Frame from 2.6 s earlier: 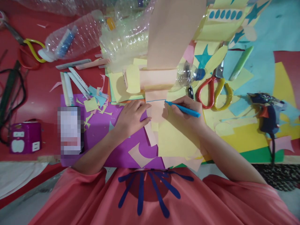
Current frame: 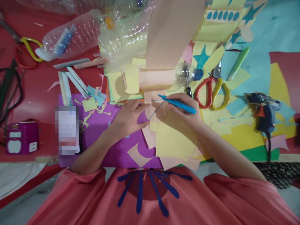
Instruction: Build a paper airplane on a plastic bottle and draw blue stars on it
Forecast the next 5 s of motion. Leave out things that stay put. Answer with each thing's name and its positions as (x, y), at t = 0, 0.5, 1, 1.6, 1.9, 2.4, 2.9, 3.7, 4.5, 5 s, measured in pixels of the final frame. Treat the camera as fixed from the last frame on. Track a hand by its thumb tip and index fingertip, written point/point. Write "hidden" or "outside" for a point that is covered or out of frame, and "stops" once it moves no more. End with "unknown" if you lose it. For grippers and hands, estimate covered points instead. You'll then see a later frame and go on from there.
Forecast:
blue marker pen: (179, 105) (174, 104) (172, 103) (172, 103) (171, 103) (171, 104) (171, 106) (170, 109) (169, 117) (169, 120)
right hand: (166, 106)/(164, 103) (164, 105)/(161, 100) (163, 105)/(161, 99) (163, 105)/(160, 99) (163, 105)/(159, 100) (162, 105)/(158, 100) (162, 106)/(158, 103) (161, 110)/(157, 108) (160, 119)/(155, 118) (161, 123)/(155, 123)

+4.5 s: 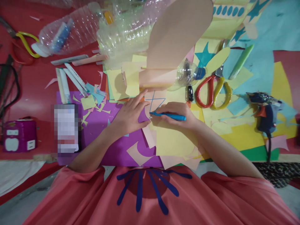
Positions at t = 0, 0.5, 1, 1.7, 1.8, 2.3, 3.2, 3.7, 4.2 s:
blue marker pen: (170, 116) (169, 119) (174, 101) (173, 100) (174, 101) (177, 104) (184, 109) (187, 108) (173, 104)
right hand: (160, 118)/(155, 117) (162, 122)/(155, 121) (166, 101)/(162, 95) (166, 100)/(161, 97) (166, 100)/(161, 98) (170, 103)/(166, 104) (177, 109)/(178, 114) (180, 107)/(179, 112) (163, 104)/(163, 103)

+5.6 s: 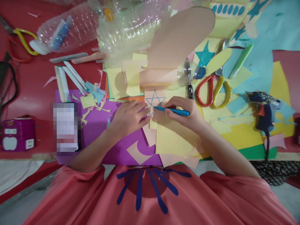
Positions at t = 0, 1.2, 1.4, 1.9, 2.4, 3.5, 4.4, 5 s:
blue marker pen: (173, 111) (188, 111) (188, 103) (181, 104) (178, 109) stops
right hand: (165, 110)/(163, 113) (180, 108)/(182, 115) (183, 96)/(174, 102) (164, 103)/(163, 104) (161, 111)/(162, 112) (160, 110)/(164, 113) (159, 111)/(166, 113) (162, 107)/(166, 111)

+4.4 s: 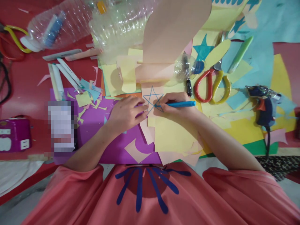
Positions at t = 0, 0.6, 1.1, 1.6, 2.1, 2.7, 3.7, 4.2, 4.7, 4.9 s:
right hand: (156, 107)/(164, 110) (159, 104)/(164, 108) (161, 103)/(167, 108) (158, 107)/(166, 110) (162, 101)/(167, 105) (161, 106)/(169, 110) (161, 106)/(171, 109) (164, 99)/(168, 104) (161, 103)/(170, 108) (162, 105)/(171, 109)

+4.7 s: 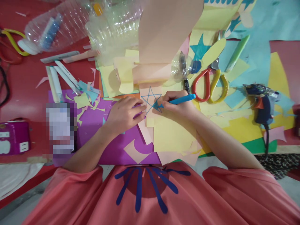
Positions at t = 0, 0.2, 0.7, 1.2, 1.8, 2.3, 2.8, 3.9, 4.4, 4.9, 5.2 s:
blue marker pen: (177, 101) (177, 102) (177, 100) (177, 101) (180, 100) (179, 98) (177, 100) (178, 99) (177, 100) (186, 96) (171, 106)
right hand: (159, 103)/(168, 108) (160, 106)/(169, 109) (161, 100)/(167, 105) (160, 106)/(170, 109) (158, 103)/(161, 105) (158, 99)/(171, 106) (156, 102)/(169, 107) (160, 103)/(172, 107) (159, 104)/(171, 107) (161, 95)/(169, 103) (157, 106)/(159, 105)

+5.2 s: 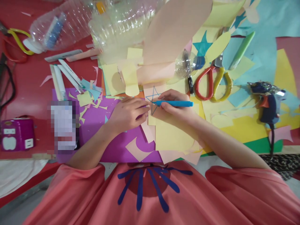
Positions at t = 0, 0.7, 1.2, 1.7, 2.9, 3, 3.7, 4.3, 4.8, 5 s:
blue marker pen: (173, 104) (172, 107) (172, 111) (173, 105) stops
right hand: (160, 104)/(161, 103) (160, 108)/(167, 110) (159, 114)/(164, 116) (161, 106)/(165, 108) (162, 106)/(166, 108) (161, 107)/(166, 109) (162, 106)/(167, 109) (161, 110)/(166, 112) (163, 105)/(167, 108) (163, 106)/(167, 109)

